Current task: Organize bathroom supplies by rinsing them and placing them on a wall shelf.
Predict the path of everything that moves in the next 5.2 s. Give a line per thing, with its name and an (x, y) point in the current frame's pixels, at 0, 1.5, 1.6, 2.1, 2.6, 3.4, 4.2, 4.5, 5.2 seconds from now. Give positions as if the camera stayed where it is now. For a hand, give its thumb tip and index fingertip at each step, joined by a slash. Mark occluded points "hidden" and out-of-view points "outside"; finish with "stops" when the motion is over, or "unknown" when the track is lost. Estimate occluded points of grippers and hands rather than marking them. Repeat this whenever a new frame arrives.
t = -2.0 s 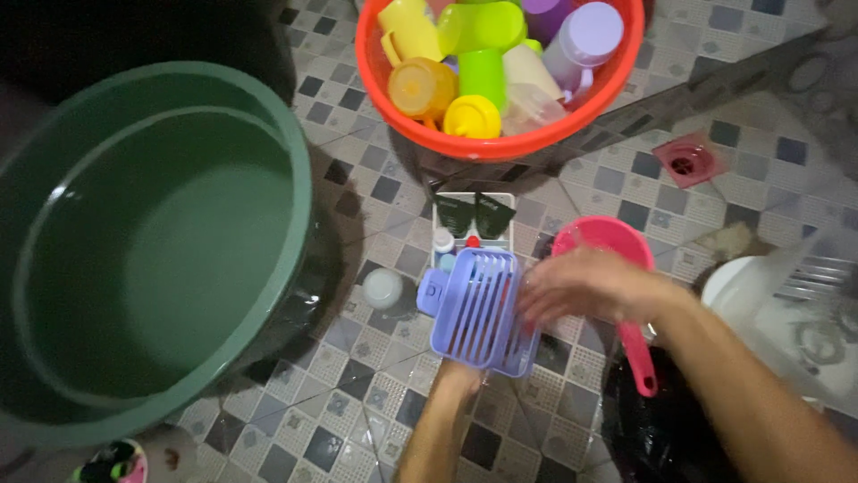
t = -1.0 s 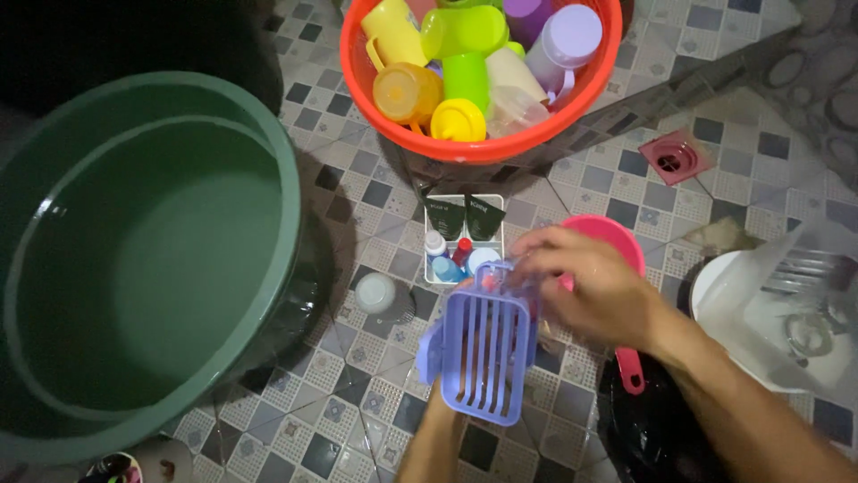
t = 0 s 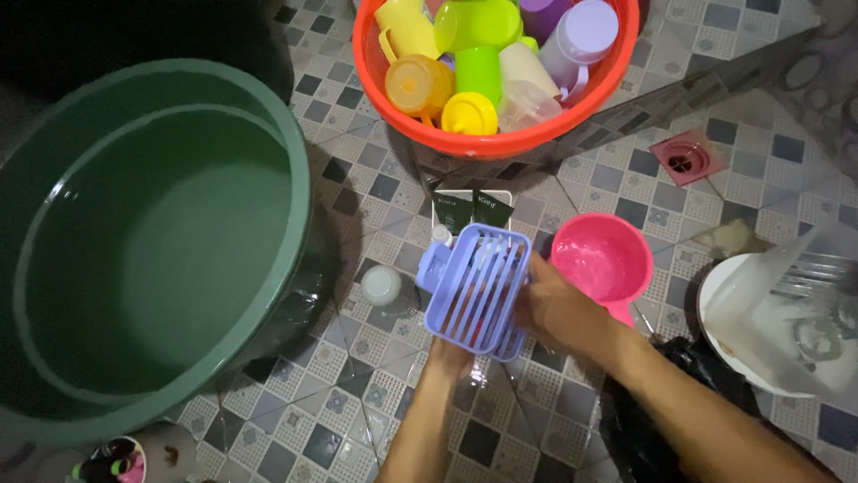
purple two-tier soap rack: (477, 291) (517, 338) (523, 328) (521, 311) (540, 303) (555, 270) (566, 277) (551, 270) (552, 332)
pink water dipper: (602, 262) (602, 262) (602, 262) (602, 262) (644, 250) (706, 240) (707, 235) (714, 212) (615, 251)
left hand: (473, 311)/(474, 319) (505, 322)/(504, 315) (508, 325)/(509, 319) (511, 332)/(485, 306) (531, 334)/(496, 309) (549, 301)/(524, 274) (548, 297)/(539, 275) (545, 298)/(521, 257) (527, 344)/(532, 300)
right hand: (512, 301)/(496, 292) (575, 257)/(575, 272) (578, 250)/(577, 275) (639, 289)/(661, 297) (689, 314)/(680, 314) (774, 352)/(788, 319) (753, 350)/(783, 313) (763, 326)/(751, 330) (649, 294)/(652, 304)

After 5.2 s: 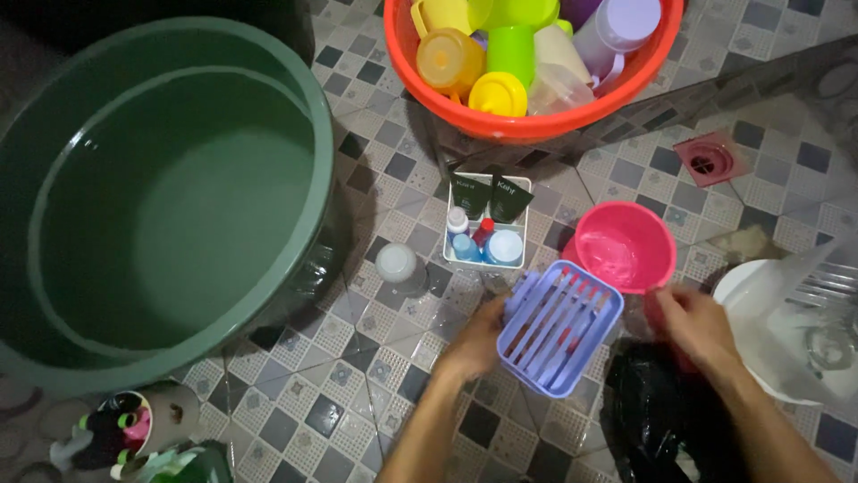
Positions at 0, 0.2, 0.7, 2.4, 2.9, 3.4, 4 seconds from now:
purple two-tier soap rack: (559, 327) (560, 348) (656, 356) outside outside hidden hidden
pink water dipper: (623, 250) (629, 272) (629, 272) (629, 272) hidden hidden hidden
white basket of toiletries: (487, 221) (487, 221) (487, 221) (588, 359) (826, 148) outside hidden
left hand: (535, 339)/(540, 296) (546, 348)/(541, 303) (525, 321)/(533, 299) (555, 416)/(516, 377) (687, 246)/(622, 206) outside outside
right hand: (653, 294)/(655, 304) (625, 334)/(622, 295) (682, 359)/(661, 366) outside outside unknown

